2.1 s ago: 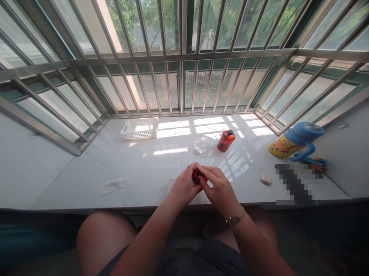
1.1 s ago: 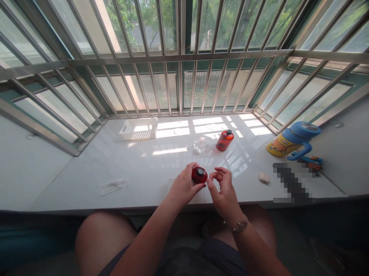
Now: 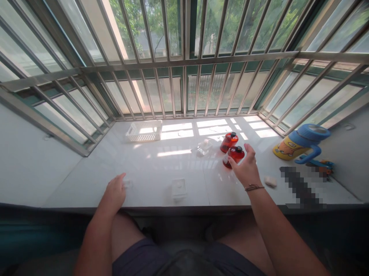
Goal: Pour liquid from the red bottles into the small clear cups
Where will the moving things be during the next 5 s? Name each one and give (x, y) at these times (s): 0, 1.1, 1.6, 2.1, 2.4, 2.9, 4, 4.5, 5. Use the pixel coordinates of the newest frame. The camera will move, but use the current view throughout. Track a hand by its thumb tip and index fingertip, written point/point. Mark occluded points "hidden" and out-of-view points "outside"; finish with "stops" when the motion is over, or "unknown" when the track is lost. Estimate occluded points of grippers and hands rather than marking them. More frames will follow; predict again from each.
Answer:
clear square container: (179, 189) (179, 189) (179, 188) (179, 187) (179, 188) (179, 187) (183, 189) (217, 169) (208, 149)
small clear cap: (127, 183) (172, 177) (179, 184) (179, 185) (179, 186) (179, 186) (182, 186) hidden hidden
left hand: (123, 183)/(126, 174) (174, 180)/(170, 172) (181, 192)/(177, 178) (184, 194)/(178, 178) (184, 195)/(177, 177) (184, 195)/(177, 178) (185, 193)/(181, 179) (201, 188)/(198, 177) (144, 188)/(147, 189)
right hand: (229, 158)/(247, 144) (207, 191)/(213, 177) (195, 193)/(194, 180) (190, 194)/(191, 181) (189, 196)/(190, 180) (192, 197)/(194, 184) (183, 187)/(190, 184) (215, 166)/(221, 164) (202, 148)/(205, 140)

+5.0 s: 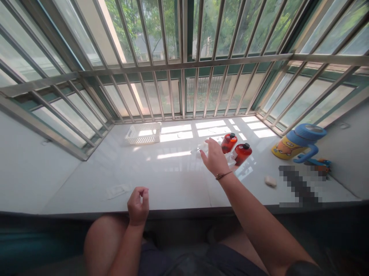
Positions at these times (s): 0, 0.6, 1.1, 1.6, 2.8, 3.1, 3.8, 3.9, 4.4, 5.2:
red bottle with white label: (242, 154) (242, 154) (242, 154) (242, 154) (238, 154) (231, 147) (236, 144) stops
red bottle with white label: (228, 143) (228, 143) (223, 146) (166, 158) (166, 158) (166, 158) (157, 175) (164, 181) (196, 182) (205, 180)
clear square container: (203, 150) (174, 167) (149, 182) stops
black bottle cap: (232, 136) (232, 136) (232, 136) (232, 136) (232, 136) (232, 136) (165, 171) (176, 178) (196, 176) (197, 175)
left hand: (145, 191)/(147, 192) (154, 187)/(141, 178) (155, 184)/(143, 174) (154, 184)/(143, 174) (154, 184)/(143, 174) (155, 184)/(143, 174) (154, 185)/(144, 174) (154, 186)/(143, 175) (188, 187)/(184, 169) (198, 180)/(196, 168)
right hand: (202, 150)/(204, 141) (165, 171)/(160, 158) (221, 141)/(227, 136) (207, 164)/(200, 147) (241, 155)/(234, 141) (227, 138)/(227, 130) (160, 182)/(162, 170) (170, 190)/(172, 175) (188, 182)/(194, 171) (188, 182)/(194, 171)

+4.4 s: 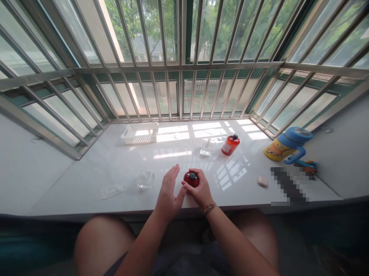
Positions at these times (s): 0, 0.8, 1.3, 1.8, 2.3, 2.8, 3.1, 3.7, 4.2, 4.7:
red bottle with white label: (191, 180) (201, 178) (201, 177) (202, 177) (200, 176) (196, 178) (195, 179) (195, 178) (206, 175) (208, 174)
clear square container: (144, 182) (144, 182) (144, 182) (144, 182) (144, 182) (144, 182) (144, 182) (166, 180) (174, 182) (175, 182)
black bottle cap: (192, 176) (195, 175) (195, 174) (195, 174) (180, 184) (127, 187) (130, 180) stops
small clear cap: hidden hidden hidden hidden hidden hidden hidden (166, 176) (173, 177) (174, 177)
left hand: (184, 186)/(180, 169) (193, 180)/(192, 168) (201, 184)/(192, 171) (195, 179)/(195, 171) (182, 186)/(179, 183) (130, 188)/(126, 187) (133, 184)/(130, 177) (166, 177)/(166, 170) (176, 179)/(173, 178) (182, 186)/(172, 177)
right hand: (184, 182)/(190, 171) (184, 181)/(190, 171) (183, 181)/(191, 172) (184, 181)/(190, 172) (184, 182)/(191, 171) (184, 182)/(191, 171) (184, 182)/(191, 171) (187, 181)/(194, 171) (198, 178)/(206, 169) (199, 177)/(207, 169)

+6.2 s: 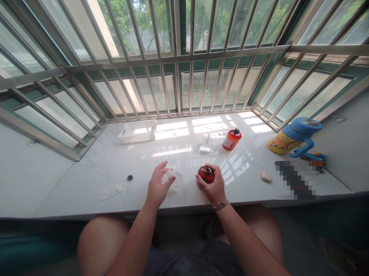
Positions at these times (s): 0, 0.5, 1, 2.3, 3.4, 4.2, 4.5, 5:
red bottle with white label: (206, 175) (206, 175) (207, 175) (200, 174) (194, 173) (193, 174) (186, 181) (179, 189)
clear square container: (174, 182) (174, 182) (174, 182) (173, 182) (193, 194) (218, 186) (215, 187) (202, 193)
small clear cap: (170, 173) (170, 172) (122, 186) (114, 191) stops
left hand: (174, 176)/(172, 172) (173, 175)/(171, 169) (122, 184)/(123, 179) (180, 183)/(167, 170) (199, 206)/(187, 177) (198, 187)/(195, 167) (197, 194)/(185, 171) (188, 208)/(181, 179)
right hand: (198, 175)/(207, 166) (198, 175)/(207, 166) (198, 175)/(207, 167) (193, 175)/(202, 166) (185, 205)/(203, 181) (211, 192)/(223, 177) (209, 195)/(218, 177) (200, 204)/(204, 183)

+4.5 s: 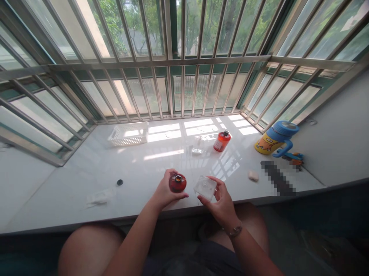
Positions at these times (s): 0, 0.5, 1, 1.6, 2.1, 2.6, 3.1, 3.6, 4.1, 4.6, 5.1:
red bottle with white label: (178, 183) (170, 193) (175, 196) stops
clear square container: (205, 189) (193, 195) (193, 196) (194, 194) (194, 193) stops
left hand: (189, 196)/(177, 174) (179, 212)/(173, 182) (184, 215)/(178, 184) (188, 213)/(179, 184) (189, 212)/(180, 184) (188, 211)/(179, 183) (189, 211)/(179, 184) (188, 209)/(179, 184) (187, 207)/(178, 184) stops
right hand: (200, 196)/(208, 179) (191, 206)/(195, 185) (192, 208)/(192, 185) (195, 204)/(191, 179) (196, 202)/(187, 178) (197, 201)/(186, 178) (196, 200)/(185, 178) (197, 199)/(185, 178) (198, 198)/(184, 179) (201, 197)/(185, 180) (204, 196)/(185, 179)

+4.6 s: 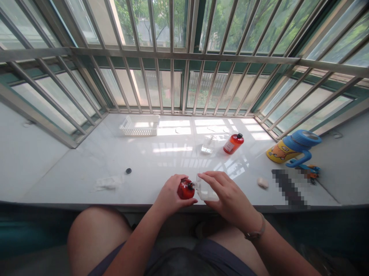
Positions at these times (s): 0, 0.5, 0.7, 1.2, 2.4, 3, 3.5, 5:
clear square container: (208, 189) (208, 189) (208, 188) (208, 187) (208, 186) (207, 184) (207, 183) (205, 181)
right hand: (211, 195)/(198, 176) (214, 195)/(199, 176) (215, 194)/(199, 176) (215, 190)/(199, 177) (213, 187)/(197, 178) stops

